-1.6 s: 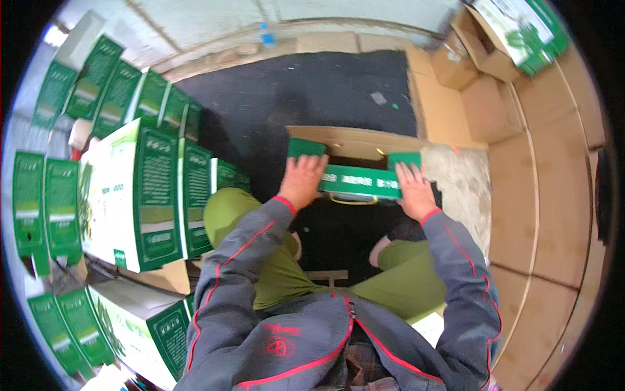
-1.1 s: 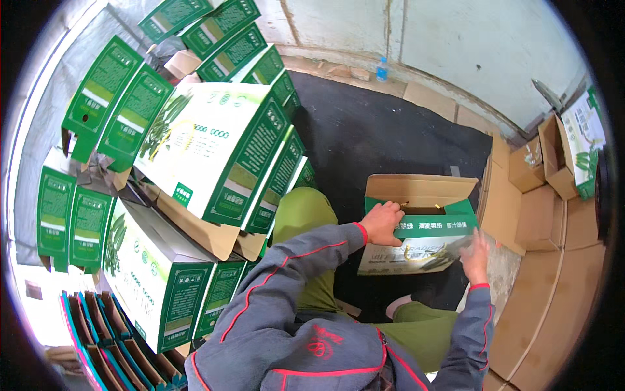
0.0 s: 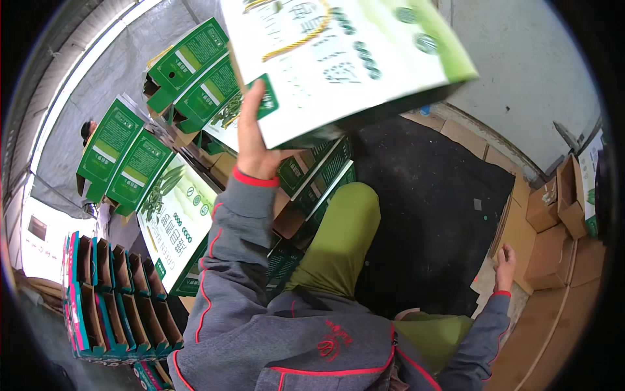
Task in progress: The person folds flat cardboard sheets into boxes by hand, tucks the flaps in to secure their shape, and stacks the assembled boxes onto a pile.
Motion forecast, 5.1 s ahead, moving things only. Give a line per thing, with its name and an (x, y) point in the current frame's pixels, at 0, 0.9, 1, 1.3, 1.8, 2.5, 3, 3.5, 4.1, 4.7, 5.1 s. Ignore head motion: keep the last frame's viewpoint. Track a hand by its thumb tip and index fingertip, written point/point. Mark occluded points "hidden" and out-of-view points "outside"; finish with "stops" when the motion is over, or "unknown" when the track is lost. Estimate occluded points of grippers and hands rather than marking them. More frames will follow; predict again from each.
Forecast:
green and white radish gift box: (342, 64) (260, 102) (260, 102) (269, 104) stops
left hand: (260, 81)/(283, 70) (210, 111)/(230, 117) (211, 112)/(226, 117) (223, 136)/(202, 124) (347, 215)/(343, 211) (346, 219)/(339, 211) (344, 207)/(336, 205) (341, 206)/(333, 203) (342, 237)/(334, 231) (303, 285)/(296, 279) (297, 276)/(289, 273)
right hand: (502, 248)/(506, 241) (490, 251)/(493, 244) (489, 252)/(491, 244) (487, 251)/(489, 244) (485, 256)/(487, 249) (470, 245)/(472, 238) (471, 246)/(473, 239) (474, 251)/(475, 243) stops

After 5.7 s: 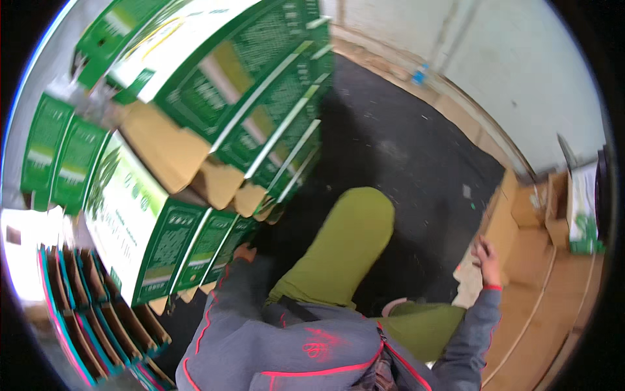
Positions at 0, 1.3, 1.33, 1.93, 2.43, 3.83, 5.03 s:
green and white radish gift box: hidden outside outside outside outside (445, 242) (441, 237)
left hand: (258, 244)/(251, 239) (404, 253)/(411, 250) (404, 254)/(411, 251) (398, 251)/(404, 247) (396, 253)/(404, 249) (424, 212)/(426, 211) (404, 171)/(397, 160)
right hand: (480, 246)/(481, 237) (330, 373)/(321, 371) (328, 373)/(319, 371) (323, 381)/(317, 373) (403, 386)/(400, 381) (492, 259)/(511, 259) (489, 275)/(504, 252)

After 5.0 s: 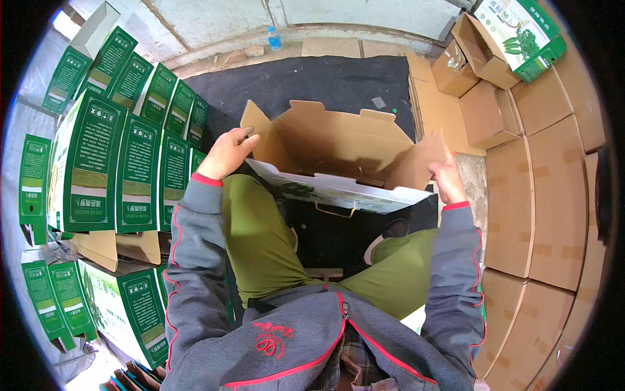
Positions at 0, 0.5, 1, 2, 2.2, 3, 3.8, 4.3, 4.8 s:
green and white radish gift box: (342, 166) (345, 158) (348, 157) (343, 166) (346, 173) (348, 187) (352, 151) (351, 169) (349, 169)
left hand: (259, 139)/(254, 133) (271, 157)/(249, 126) (285, 158)/(271, 122) (287, 162)/(289, 148) (300, 159)/(282, 123) (277, 132)/(272, 137) (270, 146)/(278, 147) (284, 161)/(286, 158) (287, 146)/(281, 135)
right hand: (431, 165)/(434, 132) (432, 153)/(429, 139) (431, 146)/(437, 111) (391, 157)/(399, 140) (388, 167)/(401, 135) (425, 150)/(420, 159) (424, 163)/(419, 162) (418, 187)/(414, 176) (416, 165)/(415, 154)

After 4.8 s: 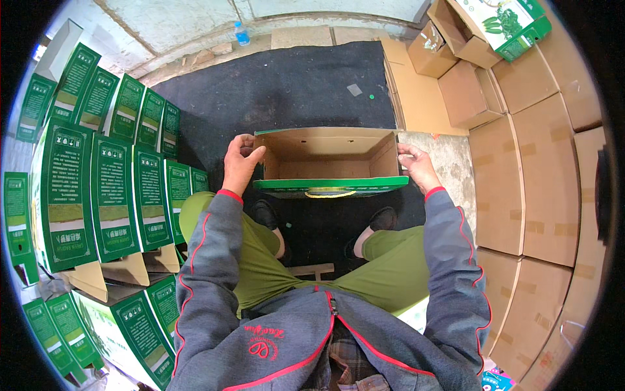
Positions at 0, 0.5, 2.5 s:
left hand: (263, 147)/(256, 135) (276, 154)/(264, 127) (257, 308)/(226, 298)
right hand: (399, 154)/(397, 143) (398, 149)/(396, 142) (377, 190)/(378, 147)

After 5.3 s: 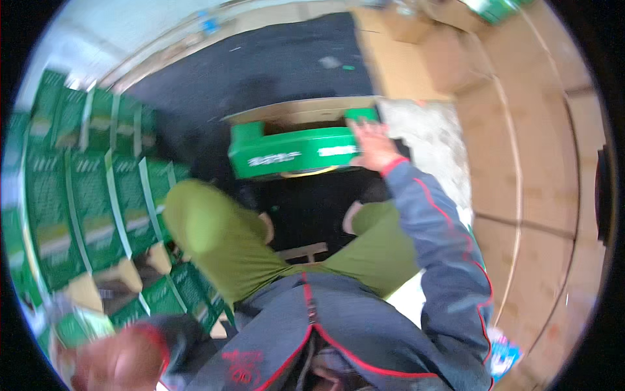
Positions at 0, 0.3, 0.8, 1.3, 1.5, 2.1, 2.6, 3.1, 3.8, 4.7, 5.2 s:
green and white radish gift box: (303, 142) (307, 141) (311, 138) (314, 136) (310, 137) (306, 138) (310, 140) (309, 144) (309, 140) (298, 138) (65, 260)
left hand: (147, 354)/(118, 346) (217, 284)/(204, 248) (259, 230)/(251, 201) (271, 162)/(269, 133) (269, 163)/(267, 137) (271, 164)/(268, 136) (275, 175)/(270, 133) (271, 173)/(269, 135) (290, 170)/(284, 135) (290, 178)/(266, 144) unknown
right hand: (356, 162)/(352, 117) (365, 159)/(359, 116) (365, 159)/(360, 114) (365, 160)/(357, 116) (365, 159)/(353, 117) (360, 160)/(352, 126) (359, 165)/(352, 128) (358, 162)/(351, 127) (358, 164)/(347, 128) (387, 110)/(390, 85) (385, 112)/(383, 99)

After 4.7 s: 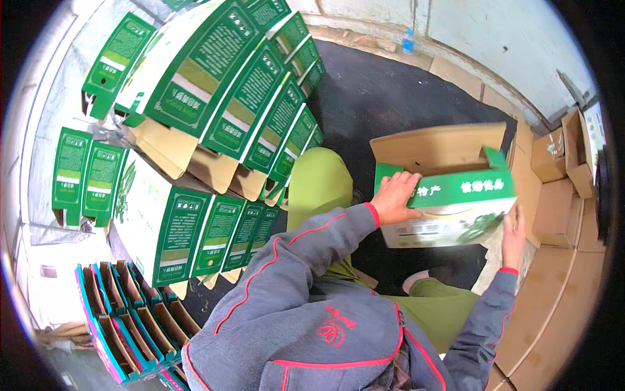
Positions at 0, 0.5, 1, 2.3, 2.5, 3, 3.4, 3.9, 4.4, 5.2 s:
green and white radish gift box: (444, 191) (230, 95) (118, 198) (133, 207) stops
flat green and white box sheet: hidden hidden hidden hidden hidden (461, 367) (420, 385) (412, 386) (439, 388) (512, 248)
left hand: (416, 214)/(418, 176) (62, 177)/(74, 143) (90, 252)/(97, 238) (277, 347)/(262, 321) (262, 353)/(247, 330) (376, 311)/(410, 301) (406, 278)/(420, 274) (385, 271)/(395, 266) (379, 253)/(392, 247) (385, 180)/(390, 142)
right hand: (502, 217)/(515, 200) (499, 217)/(502, 207) (491, 219)/(495, 209) (494, 247)/(498, 238) (512, 257)/(516, 249) (447, 341)/(446, 340) (371, 370)/(368, 369) (361, 366)/(355, 358) (387, 366)/(386, 358) (523, 329)/(525, 309)

